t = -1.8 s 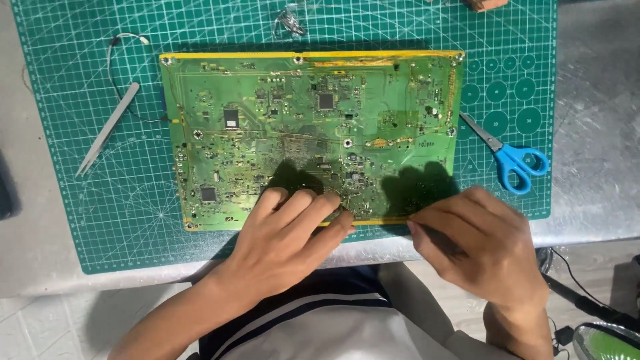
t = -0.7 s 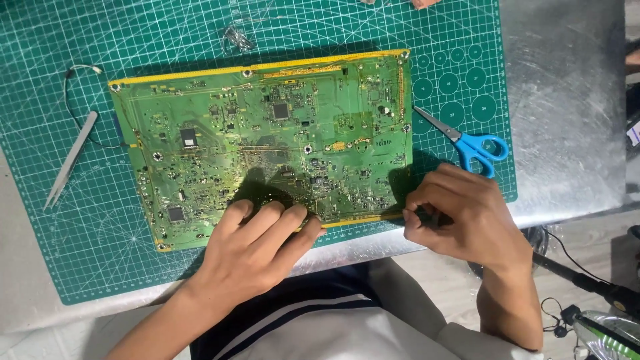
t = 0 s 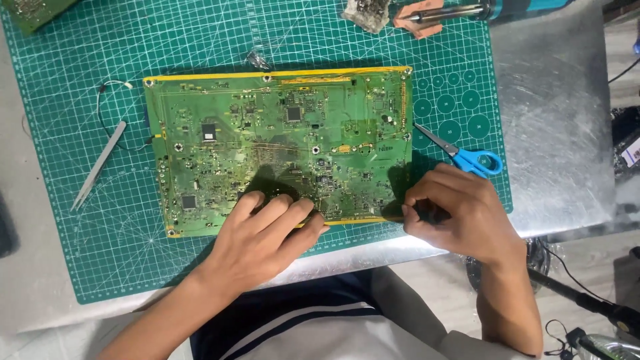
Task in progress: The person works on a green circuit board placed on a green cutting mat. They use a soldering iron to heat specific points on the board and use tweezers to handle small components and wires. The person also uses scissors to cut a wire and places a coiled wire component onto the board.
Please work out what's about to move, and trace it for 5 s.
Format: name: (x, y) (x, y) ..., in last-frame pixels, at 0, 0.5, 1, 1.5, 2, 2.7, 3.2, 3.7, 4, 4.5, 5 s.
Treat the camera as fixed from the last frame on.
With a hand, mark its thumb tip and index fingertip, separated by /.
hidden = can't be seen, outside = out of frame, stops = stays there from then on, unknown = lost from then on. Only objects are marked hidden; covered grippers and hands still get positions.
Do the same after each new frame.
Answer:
blue-handled scissors: (459, 155) (459, 155) (459, 155) (459, 155) (459, 155) (484, 260) (441, 263) (431, 259) (430, 258) (450, 263) (499, 186)
left hand: (320, 218)/(315, 221) (317, 212)/(320, 217) (348, 234)/(319, 227) (373, 228)/(390, 207) (370, 230)/(389, 211) (374, 225)/(375, 212) (370, 224)/(381, 208) (375, 226)/(381, 208) (372, 226)/(383, 207) (370, 225)/(381, 212) (359, 247)/(385, 233)
right hand: (403, 204)/(408, 208) (408, 201)/(413, 208) (409, 202)/(415, 211) (408, 207)/(414, 209) (501, 183)/(495, 166) (503, 281)/(493, 267) (446, 283)/(447, 286) (432, 289)/(438, 271) (433, 282)/(438, 270) (457, 290)/(456, 278) (508, 206)/(512, 205)

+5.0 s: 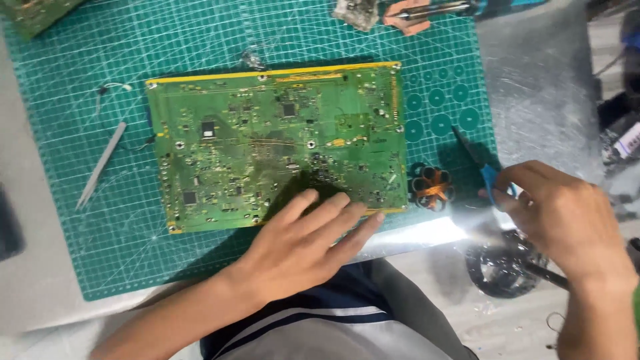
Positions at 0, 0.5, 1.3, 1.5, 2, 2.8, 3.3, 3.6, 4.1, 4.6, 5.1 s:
blue-handled scissors: (487, 173) (475, 155) stops
left hand: (351, 231)/(376, 217) (299, 206)/(298, 211) (297, 213)/(292, 214) (297, 210)/(292, 211) (294, 210)/(293, 206) (295, 211)/(302, 207) (296, 210)/(298, 207) (293, 211)/(300, 208) (294, 217)/(295, 208) (281, 217)/(290, 209) (282, 209)/(292, 205)
right hand: (496, 192)/(500, 191) (467, 224)/(460, 194) (318, 212)/(319, 201) (315, 214)/(315, 200) (311, 208)/(318, 200) (306, 204)/(317, 197) (304, 207)/(310, 199) (304, 205)/(311, 201) (309, 210)/(313, 202) (327, 213)/(315, 201) (339, 208)/(318, 199)

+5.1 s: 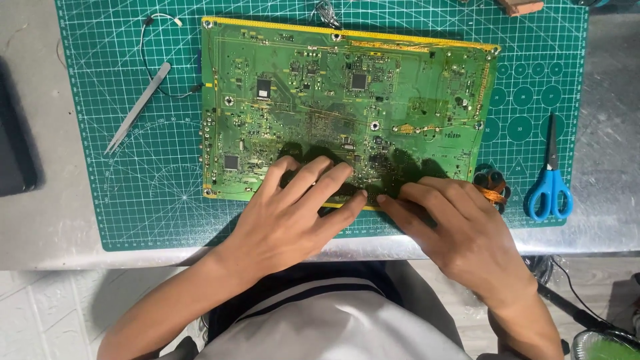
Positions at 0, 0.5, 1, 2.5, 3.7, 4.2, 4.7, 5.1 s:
left hand: (343, 198)/(357, 196) (348, 202)/(368, 194) (354, 205)/(376, 194) (374, 213)/(403, 199) (399, 213)/(414, 199) (414, 210)/(438, 201) (415, 211)/(441, 197) (427, 205)/(454, 199)
right hand: (402, 207)/(383, 193) (410, 206)/(392, 193) (418, 204)/(418, 188) (449, 202)/(436, 197) (452, 198)/(448, 197) (474, 200)/(465, 197) (467, 201)/(470, 199) (469, 206)/(475, 200)

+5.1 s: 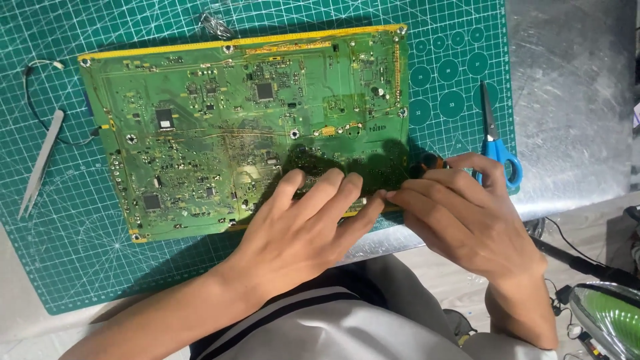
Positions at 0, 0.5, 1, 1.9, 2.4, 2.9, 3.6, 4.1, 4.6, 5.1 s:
metal tweezers: (41, 164) (41, 164) (41, 164) (41, 164) (41, 164) outside (419, 236) (411, 223) stops
left hand: (349, 207)/(374, 195) (356, 215)/(385, 191) (352, 217)/(386, 193) (328, 244)/(329, 237) (343, 233)/(359, 219) (347, 216)/(346, 240) (373, 221)/(392, 207) (374, 230)/(384, 209) stops
right hand: (398, 197)/(396, 193) (435, 196)/(439, 193) (460, 189)/(466, 184) (437, 235)/(434, 212) outside outside (425, 236)/(433, 245) (413, 232)/(425, 242) (415, 227)/(428, 250) (415, 225)/(426, 259)

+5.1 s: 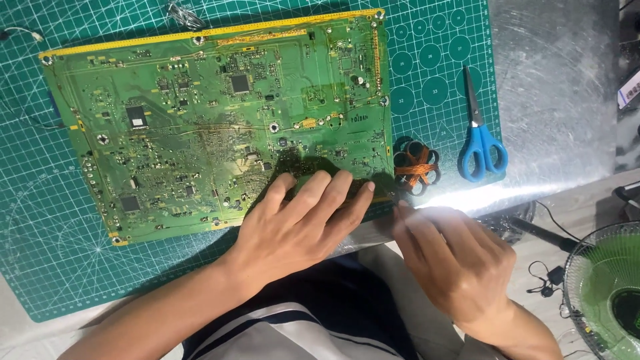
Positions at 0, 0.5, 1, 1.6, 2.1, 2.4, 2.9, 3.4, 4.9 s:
metal tweezers: (398, 202) (413, 209) (328, 244) (193, 299) (229, 226) (243, 232) (257, 239) (251, 237) (252, 244)
left hand: (362, 209)/(369, 187) (360, 225)/(371, 207) (353, 337)/(360, 314) (223, 313)/(208, 301) (260, 222)/(252, 215) (265, 206)/(267, 198) (265, 203)/(266, 205) (261, 202)/(264, 206) (258, 205)/(260, 211)
right hand: (402, 203)/(414, 237) (412, 218)/(422, 226) (372, 338)/(364, 314) (359, 180)/(342, 176) (367, 189)/(341, 185) (362, 189)/(346, 181) (369, 186)/(353, 179) (367, 186)/(348, 184) (359, 181)/(349, 176)

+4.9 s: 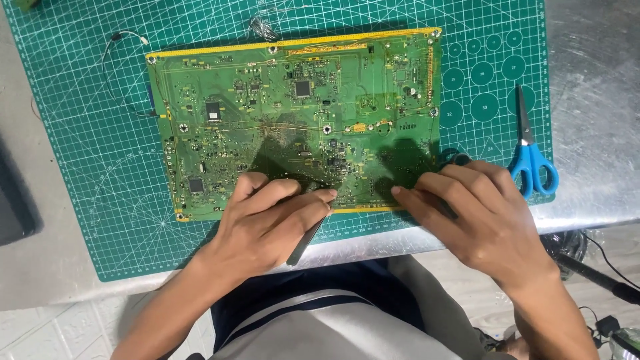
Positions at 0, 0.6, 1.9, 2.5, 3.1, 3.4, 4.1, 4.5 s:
metal tweezers: (307, 238) (306, 237) (398, 202) (402, 205) (406, 208) (405, 209) (404, 210) (390, 183)
left hand: (316, 204)/(317, 210) (314, 204)/(317, 208) (420, 198)/(425, 186) (421, 189)/(430, 185) (414, 182)/(426, 193) (416, 185)/(424, 192) (413, 189)/(425, 195) (410, 190)/(417, 177)
right hand: (407, 194)/(399, 188) (410, 196)/(401, 187) (436, 196)/(448, 179) (439, 195)/(443, 180) (453, 193)/(454, 191) (436, 185)/(447, 188) (433, 185)/(446, 194) (432, 185)/(439, 191)

